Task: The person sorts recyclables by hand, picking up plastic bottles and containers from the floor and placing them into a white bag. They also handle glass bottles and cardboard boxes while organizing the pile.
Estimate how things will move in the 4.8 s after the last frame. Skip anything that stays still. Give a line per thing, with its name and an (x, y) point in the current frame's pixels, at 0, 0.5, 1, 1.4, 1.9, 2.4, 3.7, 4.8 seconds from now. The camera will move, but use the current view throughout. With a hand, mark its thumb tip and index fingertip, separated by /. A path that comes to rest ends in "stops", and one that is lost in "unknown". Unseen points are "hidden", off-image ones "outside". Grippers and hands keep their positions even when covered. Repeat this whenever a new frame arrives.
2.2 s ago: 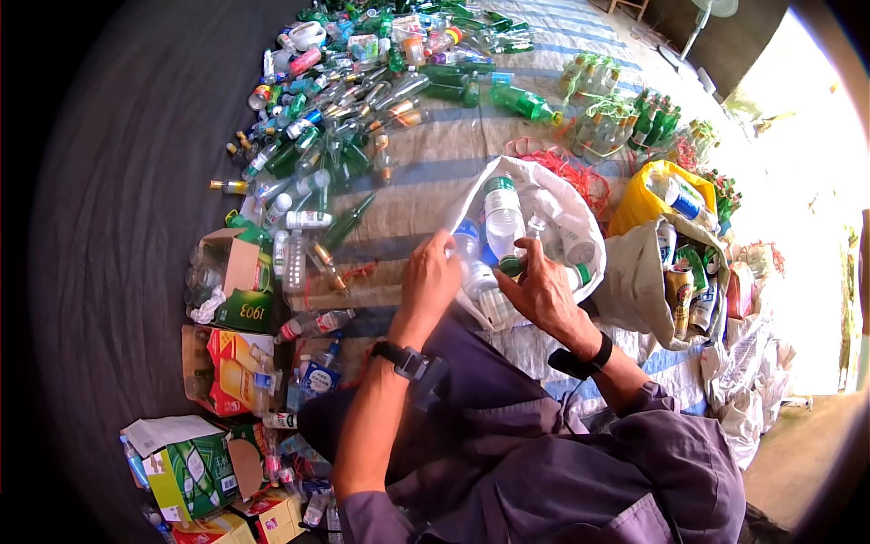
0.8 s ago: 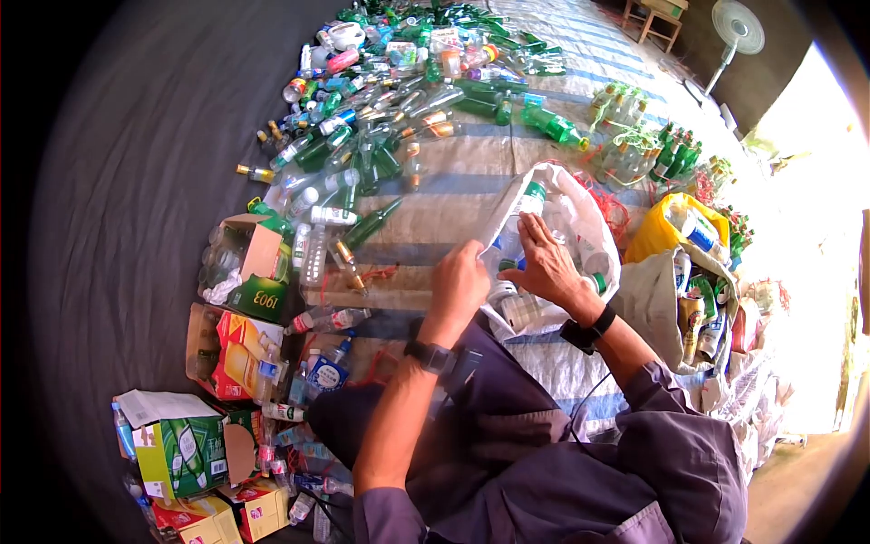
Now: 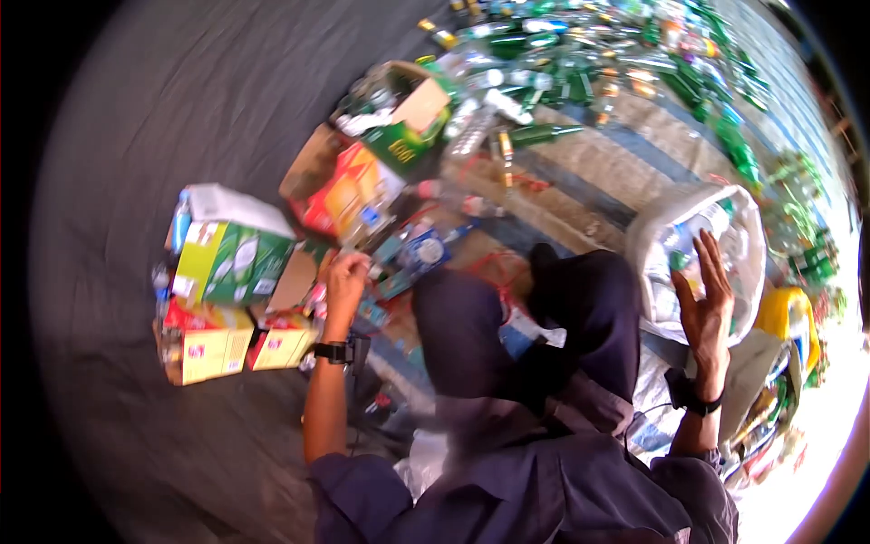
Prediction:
capless bottle with dark blue label: hidden (348, 340) (348, 340) (348, 340) (351, 339) (350, 357) (308, 382) (343, 349)
clear bottle with red and white label: hidden (320, 356) (320, 356) (320, 356) (320, 356) (320, 356) (320, 356) (380, 355)
left hand: (367, 263)/(370, 262) (419, 385)/(418, 383) (377, 347)/(364, 346) (386, 349)/(377, 349) (379, 346)/(375, 345) (363, 378)/(358, 370) (307, 390)/(305, 384) (330, 375)/(333, 368)
right hand: (678, 274)/(696, 236) (530, 278)/(525, 242) (491, 259)/(484, 237) (494, 256)/(491, 236) (490, 263)/(489, 242) (487, 272)/(484, 248) (487, 278)/(486, 256) (484, 279)/(482, 255)

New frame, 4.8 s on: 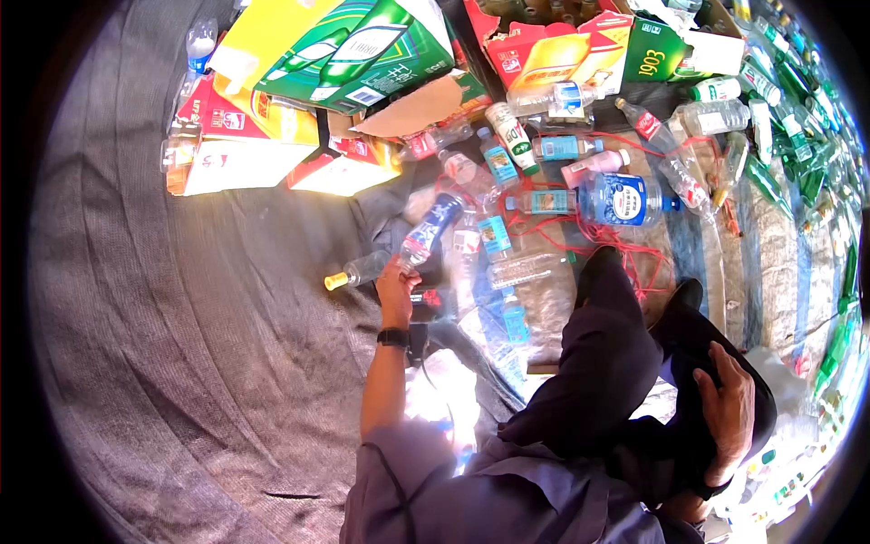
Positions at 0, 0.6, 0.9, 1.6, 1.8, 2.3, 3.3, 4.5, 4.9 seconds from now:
white woven bag: (786, 422) (786, 422) (786, 422) (786, 422) (786, 422) (786, 422) (786, 422) (761, 434) (764, 438)
capless bottle with dark blue label: (430, 230) (464, 214) (479, 223) (451, 284) (468, 258) (753, 416) (792, 488) (755, 511) (766, 503)
clear bottle with pale red label: (466, 175) (509, 194) (576, 270) stops
left hand: (398, 257)/(404, 246) (452, 236)/(447, 222) (449, 264)/(447, 246) (435, 314)/(432, 304) (437, 294)/(431, 277) (721, 448)/(752, 405) (770, 518)/(786, 487) (756, 523)/(759, 500) (746, 524)/(781, 481)
right hand: (703, 370)/(719, 340) (703, 377)/(721, 345) (703, 379)/(720, 348) (703, 393)/(722, 365) (707, 399)/(729, 367) (729, 430)/(802, 414) (747, 511)/(763, 492) (779, 487)/(775, 486) (780, 487)/(773, 486)

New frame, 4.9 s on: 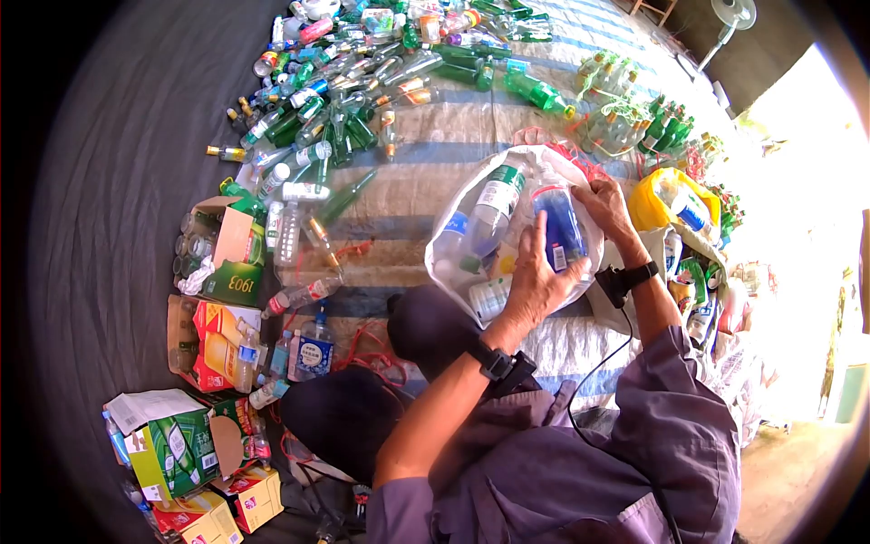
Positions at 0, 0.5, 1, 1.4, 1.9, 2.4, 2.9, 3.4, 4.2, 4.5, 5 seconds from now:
capless bottle with dark blue label: (559, 227) (556, 217) (554, 204) (553, 210) (550, 215) (550, 204) (556, 217) stops
clear ribbed bottle with green cap: hidden hidden hidden hidden hidden hidden hidden hidden (368, 445) (325, 451) (279, 380)
left hand: (582, 256)/(533, 209) (583, 268)/(567, 218) (573, 259)/(564, 211) (557, 291)/(556, 262) (521, 322)/(518, 317) (524, 326)/(523, 321) (203, 376)/(198, 363) (300, 448)/(301, 452) (386, 448)/(383, 454) (349, 460)/(346, 456) (282, 420)/(241, 402)
right hand: (576, 187)/(580, 196) (572, 188)/(574, 191) (566, 189)/(585, 172) (546, 209)/(571, 174) (543, 208)/(561, 183) (540, 198)/(567, 168) (567, 186)/(588, 157) (404, 270)/(397, 227) (359, 317)/(353, 304) (351, 323)/(345, 309) (305, 347)/(303, 308)

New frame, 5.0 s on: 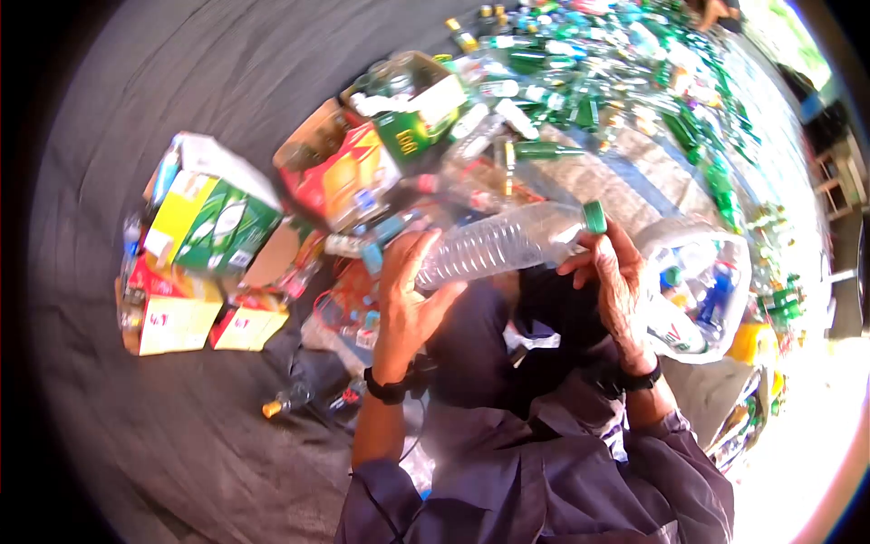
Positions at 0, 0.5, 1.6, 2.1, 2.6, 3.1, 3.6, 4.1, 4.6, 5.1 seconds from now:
clear ribbed bottle with green cap: (508, 242) (697, 246) (696, 313) (727, 287) (730, 275) (728, 276) (709, 261) (690, 249) (683, 240) (689, 238)
left hand: (463, 279)/(435, 229) (632, 299)/(641, 251) (687, 320)/(695, 282) (675, 245)/(666, 218) (672, 230)/(662, 233) (679, 224)/(669, 230) (679, 223)/(671, 233) (684, 234)/(676, 239) (672, 231)/(669, 234) (665, 241)/(659, 243)
right hand: (598, 237)/(590, 207) (776, 275)/(756, 262) (746, 316)/(736, 325) (774, 331)/(761, 330) (762, 302)/(765, 298) (729, 303)/(755, 283) (707, 287)/(724, 268) (689, 249)/(701, 229) (684, 250)/(694, 219) (686, 243)/(703, 223)

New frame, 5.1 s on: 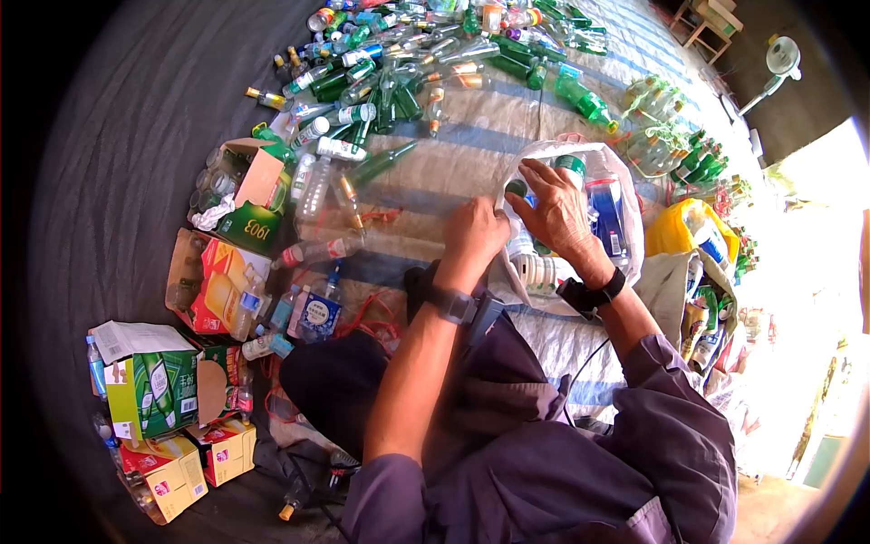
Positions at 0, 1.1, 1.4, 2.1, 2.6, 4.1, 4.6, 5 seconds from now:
left hand: (493, 206)/(490, 210) (495, 207)/(480, 203) (503, 221)/(494, 214) (481, 213)/(481, 203) (496, 211)/(492, 194) (563, 289)/(572, 268) stops
right hand: (514, 196)/(524, 163) (621, 252)/(612, 250) (632, 285)/(621, 280) (621, 274)/(625, 294) (622, 278)/(622, 296) (635, 219)/(651, 220) (653, 208)/(665, 192) (601, 233)/(607, 200)

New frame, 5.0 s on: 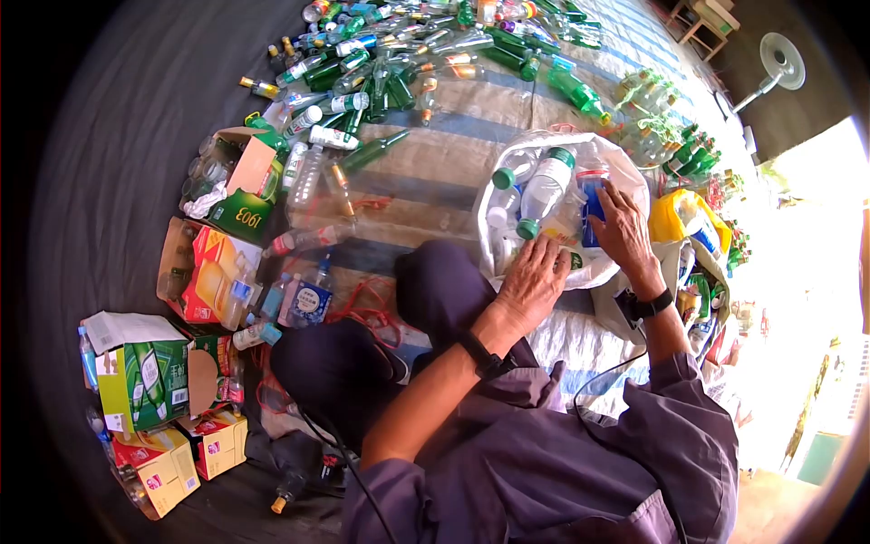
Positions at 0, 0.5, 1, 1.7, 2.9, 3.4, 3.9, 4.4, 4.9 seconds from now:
bottle with light blue label: hidden hidden hidden (395, 416) (379, 270) (572, 221) (624, 243) (635, 226) (633, 227)
left hand: (553, 272)/(562, 247) (537, 304)/(549, 267) (172, 386)/(163, 383) (380, 404)/(375, 419) (357, 285)/(351, 228) (586, 255)/(555, 221) (622, 238)/(614, 224) (639, 218)/(627, 211) (625, 265)/(613, 222)
right hand: (593, 217)/(598, 184) (579, 219)/(585, 191) (475, 243)/(465, 216) (372, 273)/(368, 263) (444, 314)/(439, 263) (633, 230)/(605, 240) (641, 208)/(633, 216) (650, 209)/(641, 209) (622, 247)/(654, 217)

